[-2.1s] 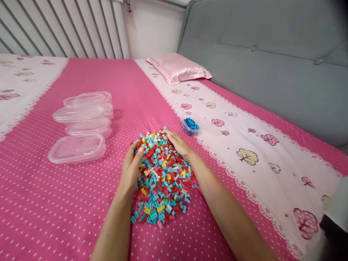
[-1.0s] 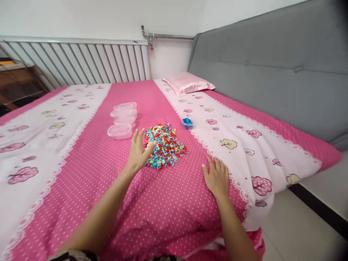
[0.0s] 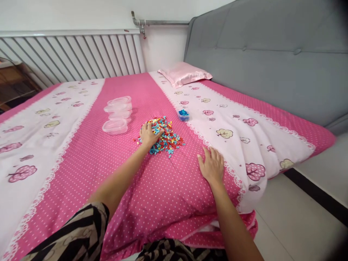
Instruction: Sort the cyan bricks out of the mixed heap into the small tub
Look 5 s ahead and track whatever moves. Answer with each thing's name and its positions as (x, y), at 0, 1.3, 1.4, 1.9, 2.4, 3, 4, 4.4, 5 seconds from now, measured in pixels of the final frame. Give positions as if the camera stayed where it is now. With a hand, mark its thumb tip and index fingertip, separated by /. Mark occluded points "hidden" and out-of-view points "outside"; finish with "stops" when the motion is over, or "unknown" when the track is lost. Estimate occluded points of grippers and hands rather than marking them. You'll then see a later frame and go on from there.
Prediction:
heap of mixed colored bricks: (164, 136) (155, 133) stops
left hand: (163, 130)/(153, 123) (173, 132)/(173, 134) (170, 129)/(169, 130) (143, 129)/(141, 127) (133, 138)/(133, 136) (132, 138)/(130, 137) (138, 141)/(138, 139) (137, 139)/(137, 137) (144, 131)/(148, 128)
right hand: (200, 156)/(205, 148) (200, 155)/(205, 147) (201, 155)/(205, 147) (200, 155)/(205, 148) (196, 149)/(198, 144) (167, 135)/(165, 132) (187, 137)/(187, 137) (186, 138)/(186, 137) (185, 138)/(184, 138)

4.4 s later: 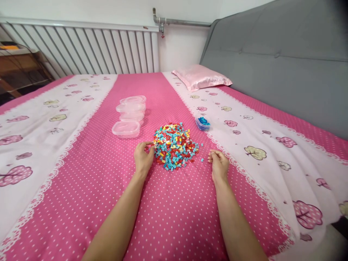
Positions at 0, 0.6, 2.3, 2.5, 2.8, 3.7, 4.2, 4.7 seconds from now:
left hand: (152, 146)/(152, 144) (162, 138)/(165, 134) (207, 170)/(214, 169) (206, 168)/(213, 164) (165, 142)/(166, 138) (158, 150)/(161, 148) (158, 144)/(159, 146) (186, 149)/(187, 147)
right hand: (212, 152)/(211, 151) (210, 153)/(208, 151) (202, 157)/(203, 163) unknown

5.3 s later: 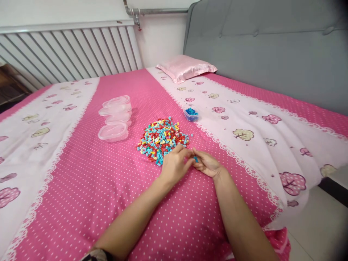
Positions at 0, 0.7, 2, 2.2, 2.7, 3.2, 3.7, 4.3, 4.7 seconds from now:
left hand: (191, 157)/(191, 152) (156, 152)/(161, 149) (147, 148)/(149, 147) (156, 145)/(157, 143) (157, 141)/(158, 139) (191, 156)/(196, 153) (182, 148)/(185, 144) (152, 146)/(155, 143) (153, 143)/(155, 138)

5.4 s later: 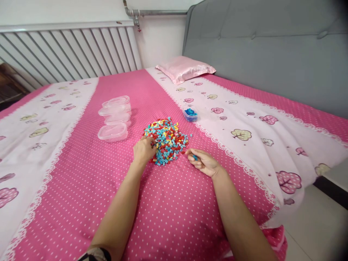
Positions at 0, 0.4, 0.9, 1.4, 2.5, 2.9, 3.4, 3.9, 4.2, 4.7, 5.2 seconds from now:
left hand: (153, 146)/(155, 144) (154, 141)/(154, 139) (188, 156)/(191, 155) (189, 156)/(191, 153) (159, 147)/(158, 141) (159, 147)/(159, 142) (157, 147)/(160, 143) (157, 147)/(159, 143) (158, 145)/(160, 141) (187, 158)/(193, 154) (171, 146)/(170, 142)

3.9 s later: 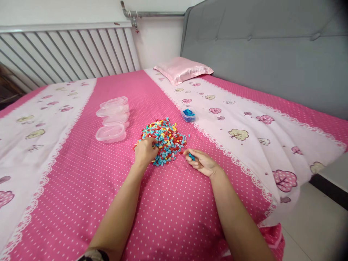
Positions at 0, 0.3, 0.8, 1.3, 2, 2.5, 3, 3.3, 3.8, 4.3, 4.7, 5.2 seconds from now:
left hand: (155, 147)/(157, 143) (157, 145)/(158, 141) (185, 158)/(190, 154) (169, 146)/(168, 143) (149, 163)/(155, 163) (151, 163)/(155, 162) (151, 160)/(156, 162) (151, 161)/(155, 165) (158, 165)/(156, 166) (155, 159)/(156, 161) (178, 160)/(182, 157) (190, 159)/(195, 155)

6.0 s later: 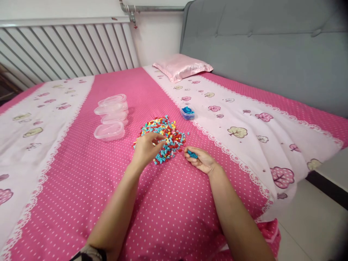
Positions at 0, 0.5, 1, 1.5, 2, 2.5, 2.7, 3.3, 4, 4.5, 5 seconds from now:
left hand: (165, 142)/(166, 141) (170, 156)/(175, 154) (156, 149)/(158, 146) (162, 148)/(164, 147) (164, 152)/(168, 148) (165, 149)/(166, 147) (169, 147)/(171, 145) (186, 154)/(189, 148) (165, 154)/(169, 153) stops

